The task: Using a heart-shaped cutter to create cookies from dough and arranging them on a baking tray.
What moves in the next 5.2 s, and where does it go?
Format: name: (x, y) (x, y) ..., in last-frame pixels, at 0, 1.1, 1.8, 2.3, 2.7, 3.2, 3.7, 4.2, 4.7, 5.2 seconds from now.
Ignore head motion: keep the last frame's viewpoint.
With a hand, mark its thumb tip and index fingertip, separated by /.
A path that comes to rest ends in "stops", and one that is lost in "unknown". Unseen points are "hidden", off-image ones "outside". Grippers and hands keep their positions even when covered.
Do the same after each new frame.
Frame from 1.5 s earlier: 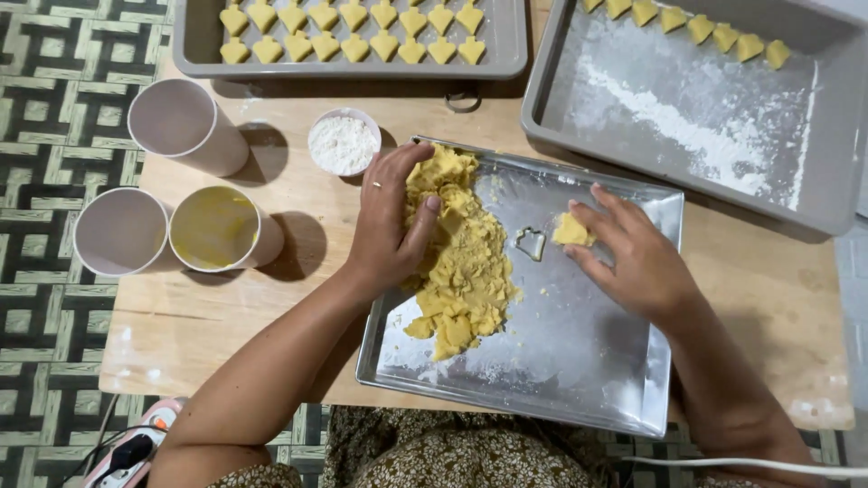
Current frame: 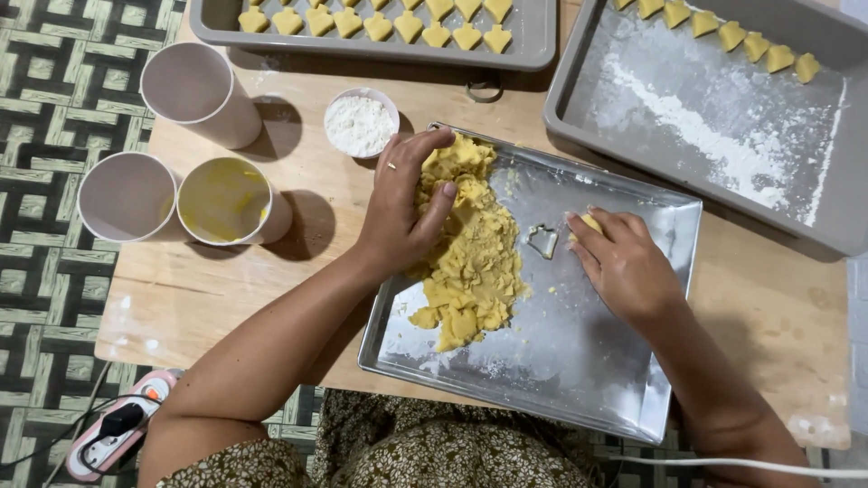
small yellow dough piece: (591, 222) (580, 242) (575, 244) (583, 245) (577, 245) (565, 257) (572, 252) (580, 247) (572, 260) (579, 271)
right hand: (573, 249)/(572, 224) (573, 258)/(570, 219) (573, 260)/(568, 218) (582, 266)/(582, 225) (574, 259)/(575, 228) (559, 268)/(561, 245) (565, 258)/(565, 254) (578, 269)/(565, 252) (578, 278)/(569, 245) (576, 290)/(572, 259)

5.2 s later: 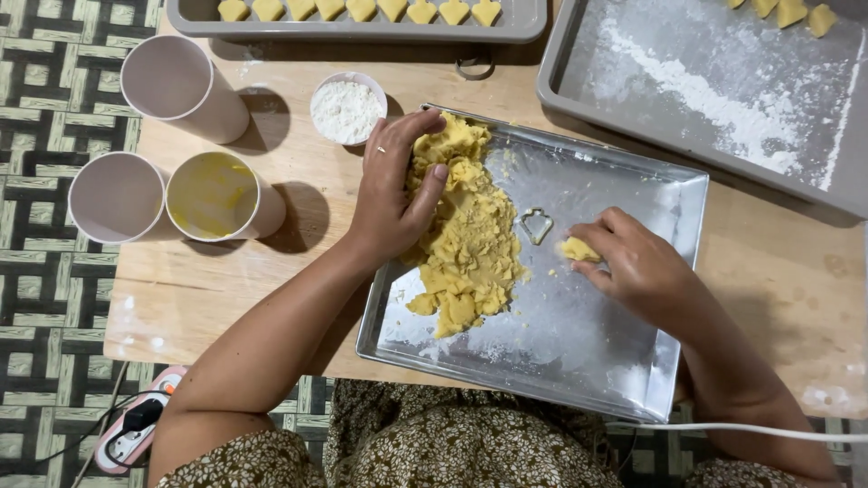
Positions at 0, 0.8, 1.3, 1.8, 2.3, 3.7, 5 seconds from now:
small yellow dough piece: (579, 249) (595, 207) (580, 212) (574, 204) (571, 208) (589, 211) (584, 203)
left hand: (440, 168)/(437, 112) (442, 165)/(439, 117) (440, 167)/(438, 115) (440, 167)/(437, 111) (440, 167)/(436, 113) (468, 203)/(467, 143) (413, 197)/(409, 140)
right hand: (576, 269)/(572, 238) (594, 231)/(592, 191) (587, 228)/(573, 198) (559, 269)/(576, 202) (559, 266)/(579, 200) (568, 267)/(584, 194) (561, 263)/(592, 194)

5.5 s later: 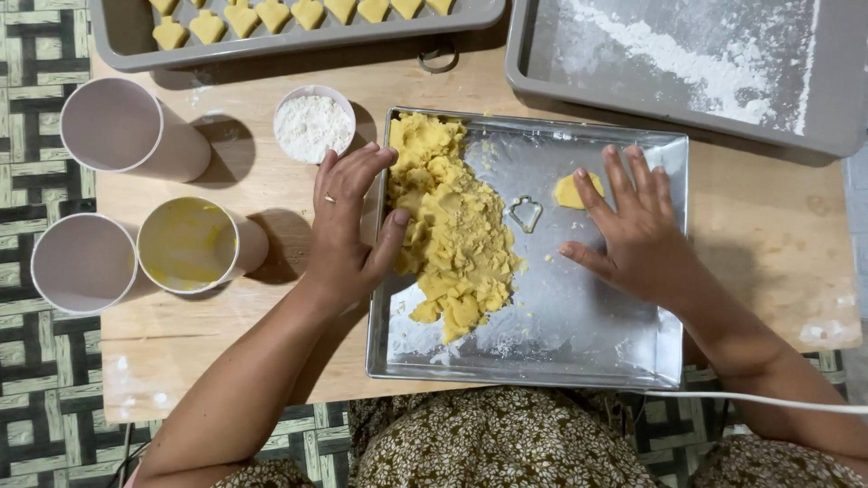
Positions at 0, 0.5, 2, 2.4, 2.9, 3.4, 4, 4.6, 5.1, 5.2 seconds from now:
metal cookie cutter: (525, 214) (525, 214) (519, 216) (595, 195) (585, 193) (592, 189) hidden hidden hidden hidden
right hand: (561, 249)/(581, 174) (592, 225)/(612, 150) (524, 233)/(511, 179) (605, 215)/(587, 143) (601, 216)/(586, 143) (595, 209)/(589, 142) (565, 263)/(580, 189) (570, 257)/(588, 182) (560, 262)/(579, 183) (556, 264)/(574, 184)

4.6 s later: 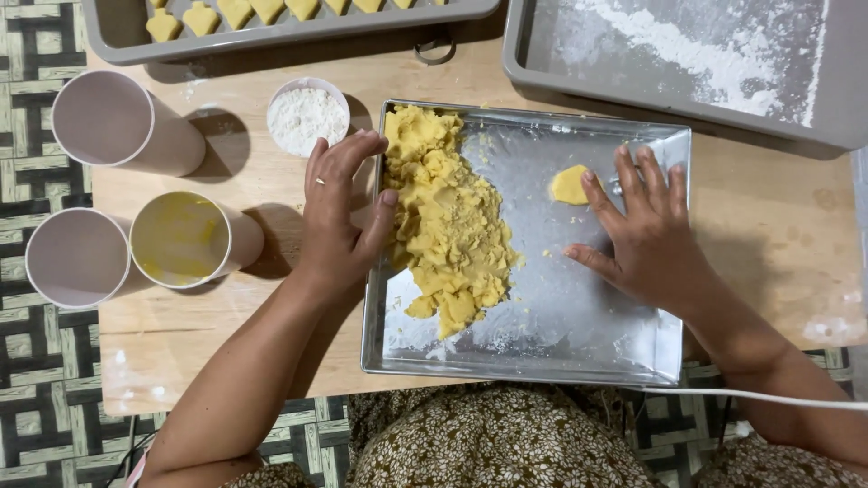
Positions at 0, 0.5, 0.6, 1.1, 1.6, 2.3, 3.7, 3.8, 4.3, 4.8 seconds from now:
metal cookie cutter: hidden hidden hidden (630, 180) (628, 180) (582, 187) stops
right hand: (569, 252)/(588, 175) (558, 256)/(579, 176) (555, 259)/(573, 177) (633, 200)/(640, 143) (619, 204)/(617, 141) (585, 209)/(579, 147) (578, 206)/(565, 156) (578, 206)/(564, 156) (578, 207)/(565, 158) (575, 220)/(588, 146)

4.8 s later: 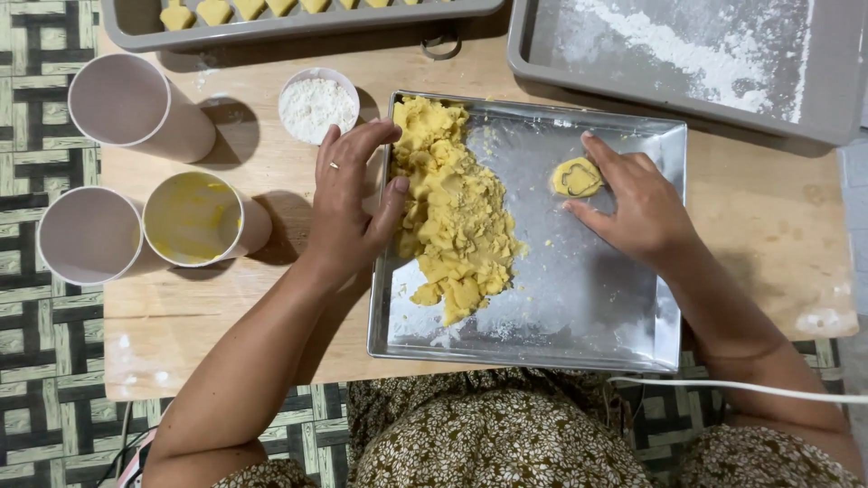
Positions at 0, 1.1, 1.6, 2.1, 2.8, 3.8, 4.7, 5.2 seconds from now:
yellow dough trimmings: hidden (601, 166) (566, 166) (555, 162) (538, 224) (484, 209) hidden hidden
right hand: (575, 210)/(588, 138) (609, 174)/(598, 157) (596, 174)/(580, 157) (576, 160)/(553, 146) (572, 230)/(544, 221) (497, 226)/(479, 203) (479, 272)/(463, 198) (597, 169)/(570, 131)

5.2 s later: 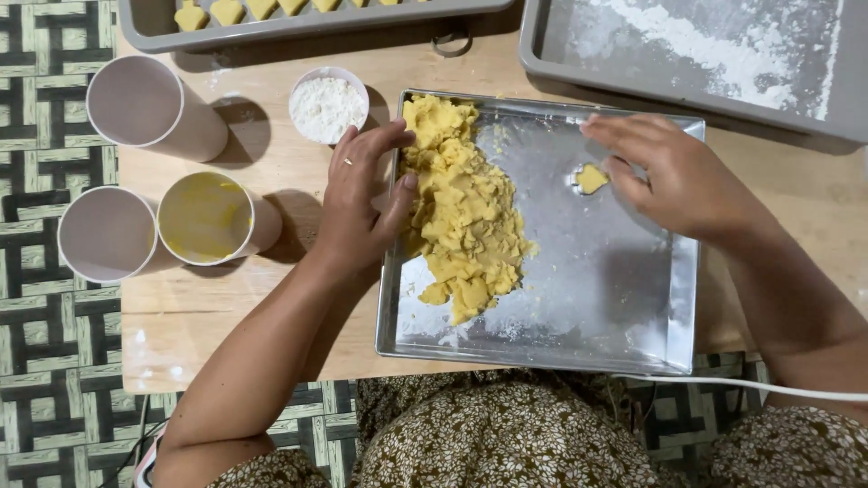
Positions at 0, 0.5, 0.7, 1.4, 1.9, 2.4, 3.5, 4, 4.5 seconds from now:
small yellow dough piece: (590, 179) (585, 185) (584, 187) (572, 219) (589, 200) (572, 198) (579, 210) (580, 216) hidden
metal cookie cutter: (590, 179) (583, 184) (582, 187) (569, 219) (594, 198) (565, 198) (577, 210) (578, 214) (578, 221)
left hand: (410, 176)/(404, 128) (410, 171)/(402, 121) (410, 172)/(409, 126) (398, 168)/(410, 126) (569, 244)/(567, 160) (576, 220)/(586, 165) (583, 226)/(595, 176) (585, 229)/(598, 178) (587, 229)/(598, 183)
right hand: (608, 168)/(580, 129) (582, 198)/(578, 173) (580, 199)/(575, 176) (569, 234)/(561, 213) (612, 201)/(580, 158) (576, 199)/(557, 143) (571, 206)/(562, 144) (585, 196)/(573, 142) (582, 200)/(572, 146)

